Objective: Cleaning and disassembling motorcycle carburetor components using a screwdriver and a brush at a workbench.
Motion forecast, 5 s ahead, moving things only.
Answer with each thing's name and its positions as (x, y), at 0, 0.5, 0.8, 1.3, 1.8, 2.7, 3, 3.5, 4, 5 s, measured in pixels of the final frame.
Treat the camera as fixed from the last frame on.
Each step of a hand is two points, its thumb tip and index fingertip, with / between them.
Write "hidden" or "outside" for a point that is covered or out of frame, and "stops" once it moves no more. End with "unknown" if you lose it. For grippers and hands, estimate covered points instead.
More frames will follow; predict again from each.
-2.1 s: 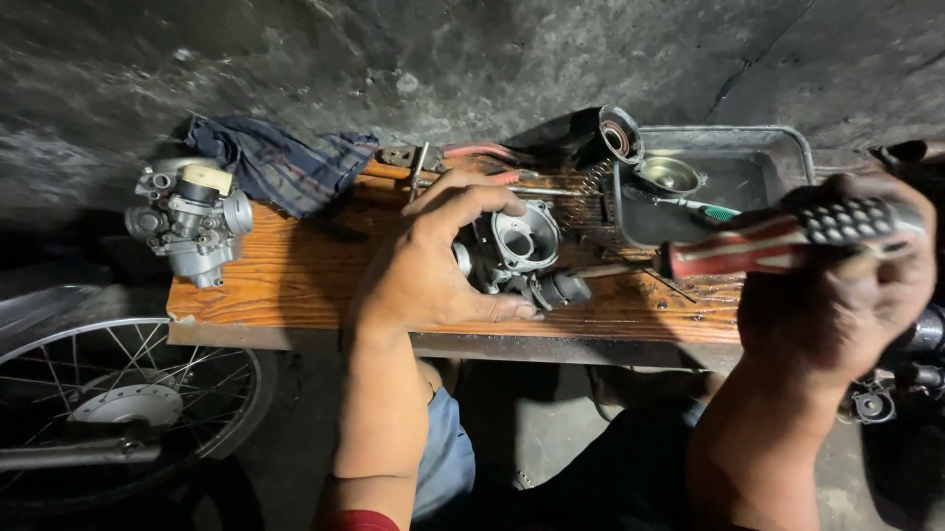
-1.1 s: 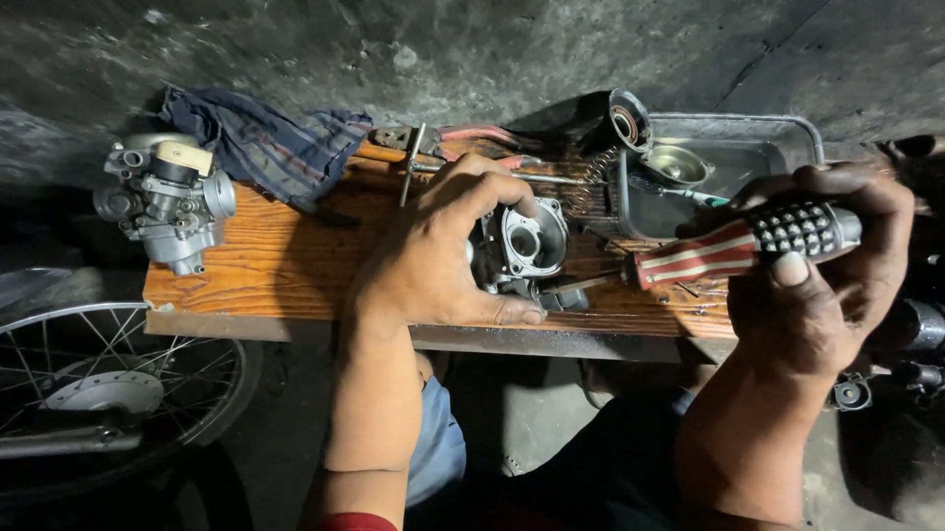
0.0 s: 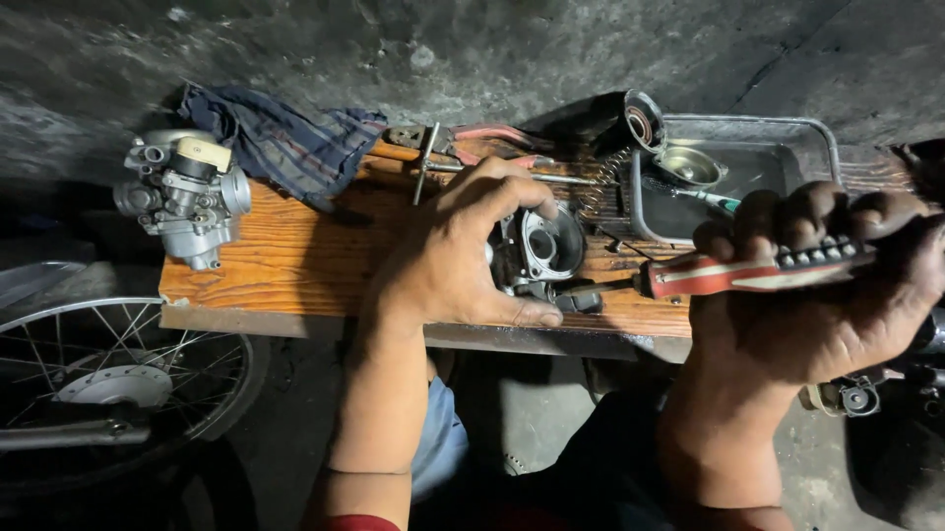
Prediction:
open metal carburetor body: (537, 254) (539, 263) (535, 253) (535, 256) (538, 260) (535, 259) (533, 254) (527, 232) stops
screwdriver with stars-and-stripes handle: (727, 274) (694, 286) (718, 283) (719, 262) (721, 279) (719, 267) (715, 261) (704, 231) (700, 235) (704, 239)
left hand: (557, 322)/(547, 218) (558, 331)/(554, 230) (559, 316)/(550, 217) (548, 322)/(550, 223) (546, 328)/(552, 227) (548, 324)/(550, 224) (549, 321)/(549, 218) (556, 297)/(540, 188) (550, 300)/(541, 167) (555, 299)/(544, 169)
right hand: (932, 237)/(859, 230) (893, 249)/(860, 269) (911, 244)/(852, 261) (819, 251)/(792, 208) (804, 293)/(831, 215) (830, 267)/(825, 197) (837, 266)/(821, 195) (783, 218)/(798, 175) (782, 220)/(790, 174) (785, 254)/(790, 177)

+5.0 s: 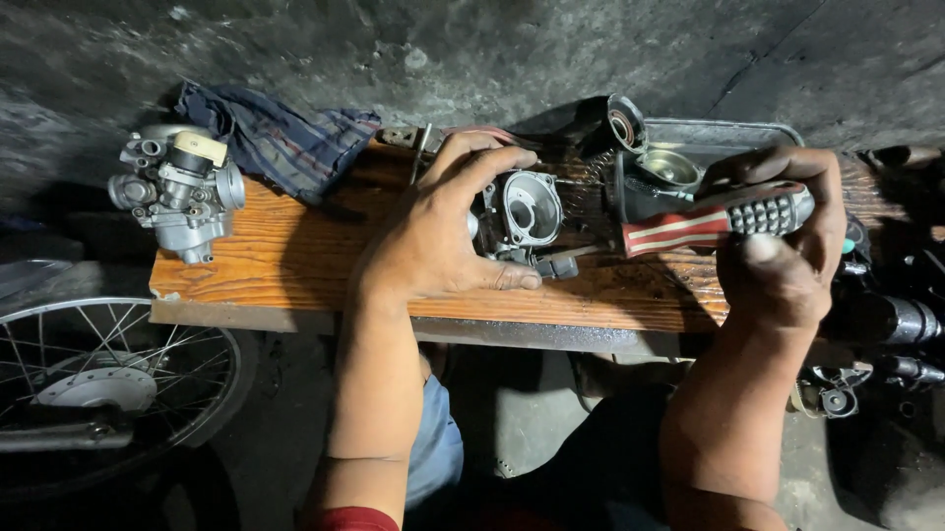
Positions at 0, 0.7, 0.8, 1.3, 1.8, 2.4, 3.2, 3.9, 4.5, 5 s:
right hand: (755, 241)/(760, 172) (788, 218)/(757, 179) (788, 214)/(754, 185) (749, 224)/(762, 162) (718, 235)/(778, 158) (738, 228)/(786, 161) (768, 221)/(764, 167) (761, 244)/(794, 162) (766, 216)/(777, 168) (770, 236)/(795, 167)

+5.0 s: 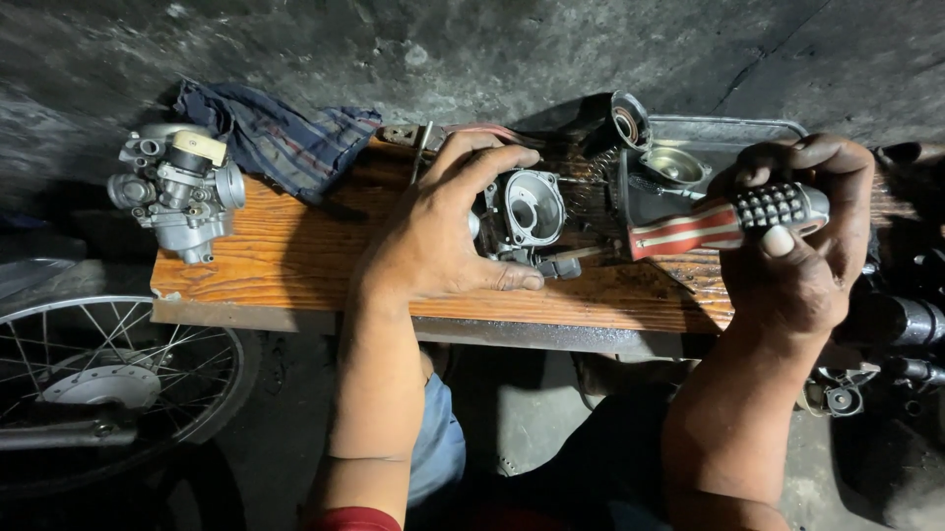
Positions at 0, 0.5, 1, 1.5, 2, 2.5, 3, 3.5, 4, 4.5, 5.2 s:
right hand: (776, 235)/(803, 164) (812, 217)/(773, 171) (773, 239)/(798, 171) (792, 238)/(814, 124) (791, 213)/(790, 155) (782, 222)/(800, 151) (786, 221)/(810, 154) (786, 176)/(785, 172) (809, 258)/(791, 174) (784, 246)/(793, 177) (763, 238)/(799, 175)

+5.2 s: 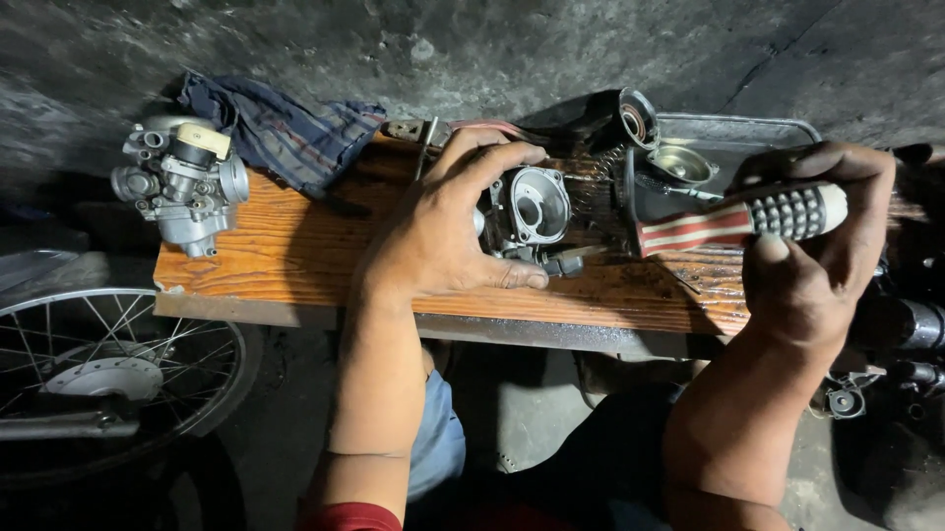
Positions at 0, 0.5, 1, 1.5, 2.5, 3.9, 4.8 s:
right hand: (774, 238)/(811, 174) (809, 213)/(785, 176) (768, 242)/(799, 172) (773, 246)/(811, 170) (796, 245)/(815, 167) (832, 223)/(814, 165) (803, 243)/(791, 178)

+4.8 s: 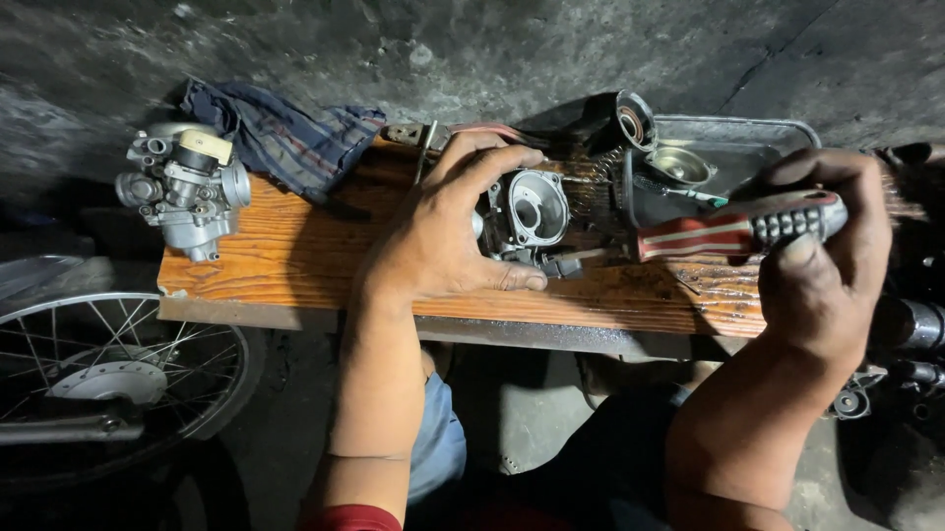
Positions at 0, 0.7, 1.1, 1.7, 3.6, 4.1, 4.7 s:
screwdriver with stars-and-stripes handle: (706, 235) (702, 231) (705, 238) (701, 225) (790, 232) (772, 257) (724, 256)
right hand: (798, 244)/(786, 179) (843, 209)/(783, 178) (803, 257)/(813, 175) (762, 231)/(802, 167) (891, 217)/(912, 150) (854, 235)/(883, 185) (776, 246)/(826, 204)

